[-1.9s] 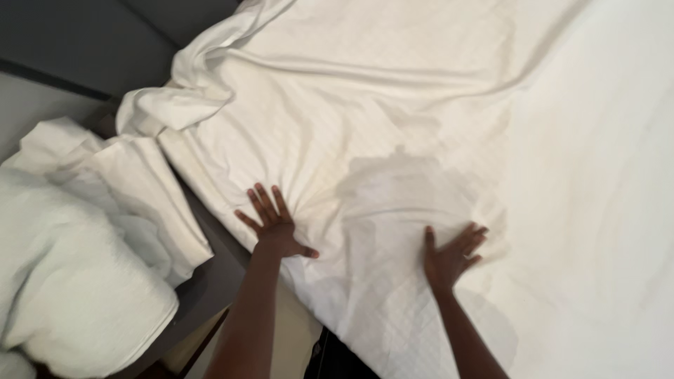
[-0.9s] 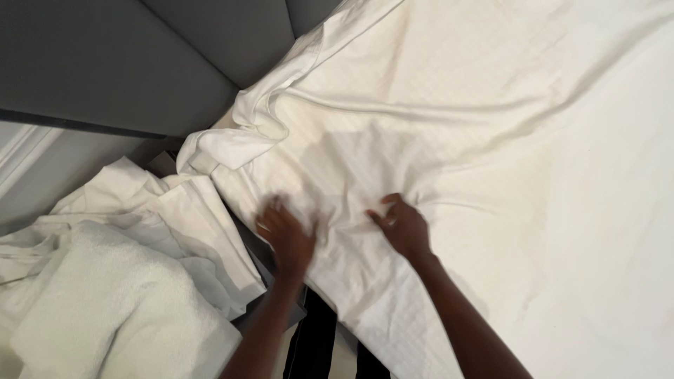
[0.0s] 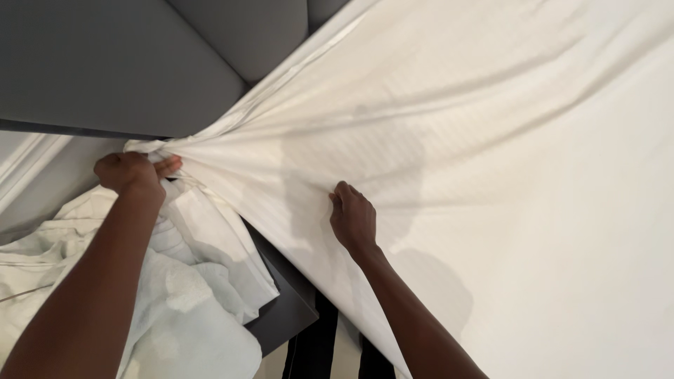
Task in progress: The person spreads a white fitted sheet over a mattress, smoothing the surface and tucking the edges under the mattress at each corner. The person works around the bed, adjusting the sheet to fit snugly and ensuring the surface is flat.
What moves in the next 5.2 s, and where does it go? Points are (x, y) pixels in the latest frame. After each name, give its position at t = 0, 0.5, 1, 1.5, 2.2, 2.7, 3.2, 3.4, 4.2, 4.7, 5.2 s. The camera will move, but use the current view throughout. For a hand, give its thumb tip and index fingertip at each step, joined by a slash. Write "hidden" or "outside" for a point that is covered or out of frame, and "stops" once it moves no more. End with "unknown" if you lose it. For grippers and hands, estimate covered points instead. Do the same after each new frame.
white bed sheet: (463, 179) (472, 185) (474, 183) (470, 168) (479, 163) (478, 161) (478, 154) (477, 147) (478, 154) (479, 157) (472, 145)
left hand: (130, 151)/(134, 156) (273, 182)/(246, 163) (246, 128)/(236, 129) (282, 148)/(247, 135) (273, 151)/(220, 141) (299, 137)/(265, 115) (300, 142)/(262, 118) (299, 139)/(264, 117) (302, 146)/(273, 126) (297, 139)/(287, 137) (318, 134)/(290, 110)
right hand: (334, 195)/(341, 201) (338, 201)/(335, 195) (340, 196)/(335, 197) (298, 82)/(299, 106) (289, 74)/(294, 92) (291, 60)/(294, 82) (302, 66)/(300, 82) (301, 80)/(299, 70) (315, 125)/(320, 105) (337, 99)/(345, 64) (331, 97)/(332, 58)

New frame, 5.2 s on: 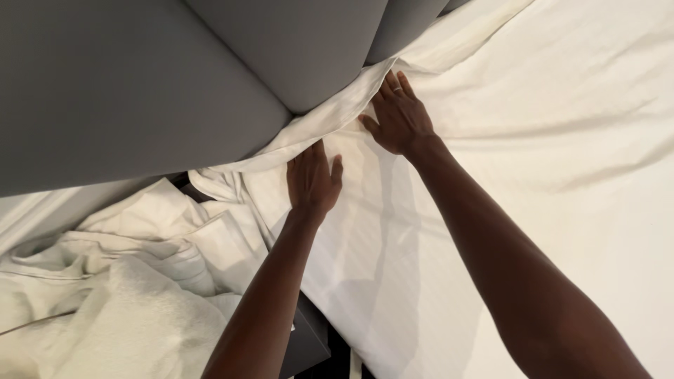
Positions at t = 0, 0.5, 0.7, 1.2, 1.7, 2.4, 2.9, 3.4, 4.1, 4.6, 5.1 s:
white bed sheet: (500, 200) (500, 204) (505, 202) (517, 200) (522, 191) (509, 194) (512, 209) (500, 226) (508, 219) (515, 218) (517, 214)
left hand: (340, 157)/(314, 127) (356, 159)/(313, 136) (359, 163)/(316, 140) (347, 175)/(310, 114) (344, 172)/(312, 124) (342, 169)/(316, 137) (337, 155)/(302, 104) (285, 179)/(243, 171) (250, 160)/(234, 173) (251, 169)/(248, 172) (244, 168)/(242, 165)
right hand: (359, 119)/(366, 77) (365, 106)/(369, 78) (375, 124)/(372, 92) (381, 113)/(372, 88) (392, 117)/(369, 75) (400, 116)/(373, 69) (405, 184)/(385, 179) (412, 204)/(392, 211) (420, 210)/(407, 217) stops

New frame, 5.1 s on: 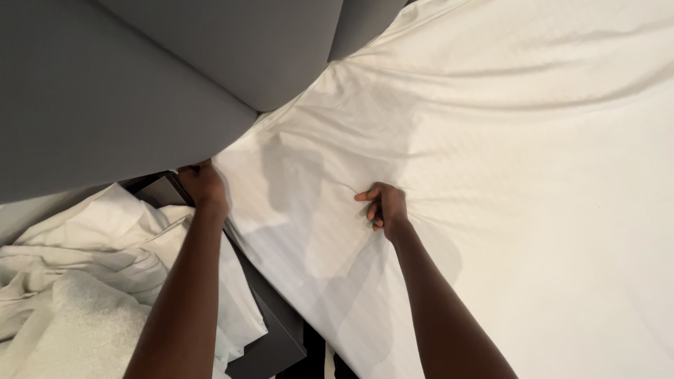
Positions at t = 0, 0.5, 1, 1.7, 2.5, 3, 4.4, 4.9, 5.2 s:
white bed sheet: (463, 198) (465, 197) (462, 190) (460, 197) (475, 196) (469, 192) (437, 153) (449, 153) (451, 155)
left hand: (202, 150)/(200, 148) (201, 153)/(202, 153) (201, 153)/(198, 152) (315, 156)/(277, 126) (308, 155)/(281, 113) (307, 146)/(279, 108) (207, 98)/(200, 91) (250, 121)/(230, 95) (308, 103)/(261, 70)
right hand: (377, 193)/(361, 200) (379, 193)/(364, 202) (377, 197)/(362, 204) (386, 199)/(371, 206) (391, 199)/(375, 207) (389, 197)/(373, 203) (359, 151)/(341, 155) (369, 157)/(355, 167) (369, 163)/(354, 171)

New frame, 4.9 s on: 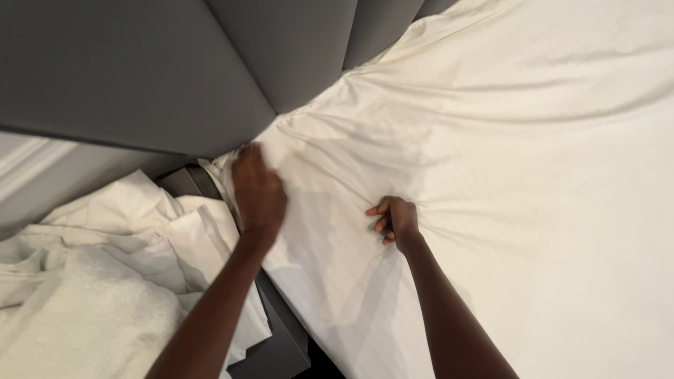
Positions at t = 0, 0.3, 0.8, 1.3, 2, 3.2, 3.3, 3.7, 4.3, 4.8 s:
white bed sheet: (469, 205) (471, 206) (467, 214) (474, 216) (474, 209) (486, 196) (488, 191) (486, 189) (484, 189) (472, 178)
left hand: (273, 168)/(256, 144) (329, 152)/(286, 122) (328, 111)/(289, 101) (329, 116)/(296, 96) (312, 124)/(287, 97) (355, 84)/(327, 72) (353, 95)/(329, 71) (360, 136)/(318, 87) (355, 135)/(322, 85) (354, 133)/(322, 85)
right hand: (386, 205)/(372, 214) (386, 210)/(371, 218) (384, 213)/(369, 223) (386, 211)/(370, 218) (382, 194)/(366, 203) (383, 212)/(370, 218) (385, 210)/(372, 216) (381, 204)/(369, 212) (390, 103)/(396, 59) (382, 70)/(391, 44)

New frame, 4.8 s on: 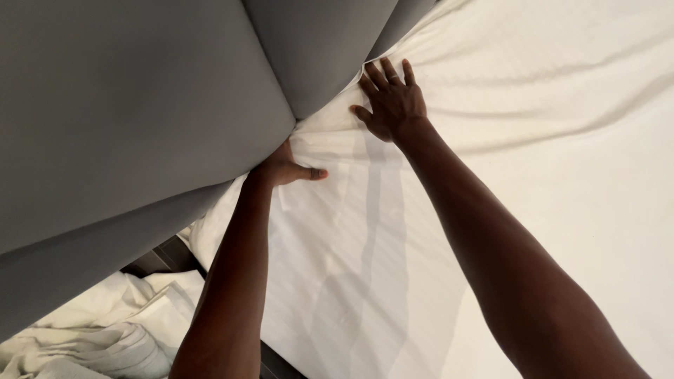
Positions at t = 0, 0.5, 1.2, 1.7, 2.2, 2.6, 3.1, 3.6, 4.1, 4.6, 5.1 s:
white bed sheet: (448, 221) (433, 202) (448, 219) (441, 210) (421, 195) (427, 193) (432, 210) (431, 203) (413, 201) (413, 203) (407, 201)
left hand: (326, 178)/(288, 118) (330, 163)/(290, 121) (314, 154)/(282, 139) (314, 156)/(289, 136) (254, 215)/(217, 190) (181, 198)/(181, 199) (174, 197)/(164, 209) (171, 187)/(161, 198) (166, 182)/(162, 194) (171, 194)/(174, 208) (168, 165)/(172, 182)
right hand: (351, 106)/(360, 71) (339, 74)/(349, 50) (355, 124)/(377, 70) (364, 83)/(378, 84) (357, 73)/(365, 85) (374, 47)/(367, 54) (380, 57)/(385, 66) (363, 134)/(380, 93) (346, 74)/(362, 20) (337, 36)/(358, 42) (274, 137)/(294, 90)

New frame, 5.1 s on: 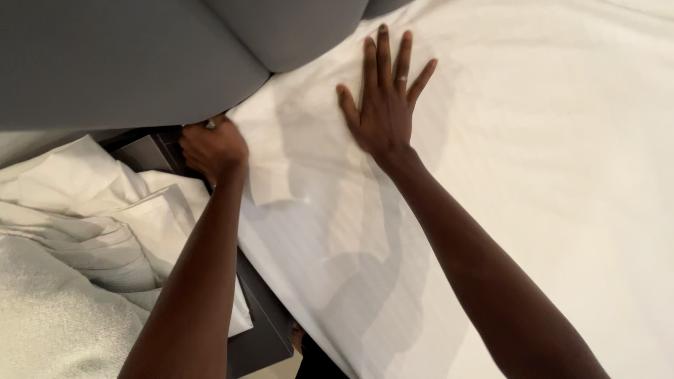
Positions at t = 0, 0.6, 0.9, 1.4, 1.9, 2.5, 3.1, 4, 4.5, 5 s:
white bed sheet: (463, 179) (458, 160) (471, 154) (467, 164) (470, 163) (466, 155) (462, 154) (466, 173) (464, 179) (459, 190)
left hand: (209, 101)/(205, 124) (239, 80)/(227, 83) (224, 78)/(225, 92) (251, 193)/(216, 197) (218, 160)/(226, 166) (224, 155)/(240, 169) (223, 160)/(226, 164) (229, 164)/(245, 158) (234, 168)/(254, 160) (229, 163)/(257, 156)
right hand: (340, 87)/(372, 41) (352, 54)/(359, 13) (354, 56)/(360, 14) (349, 66)/(357, 25) (354, 63)/(361, 20) (357, 61)/(367, 22) (355, 57)/(365, 18) (355, 55)/(365, 17) (353, 54)/(366, 18) (358, 59)/(371, 20)

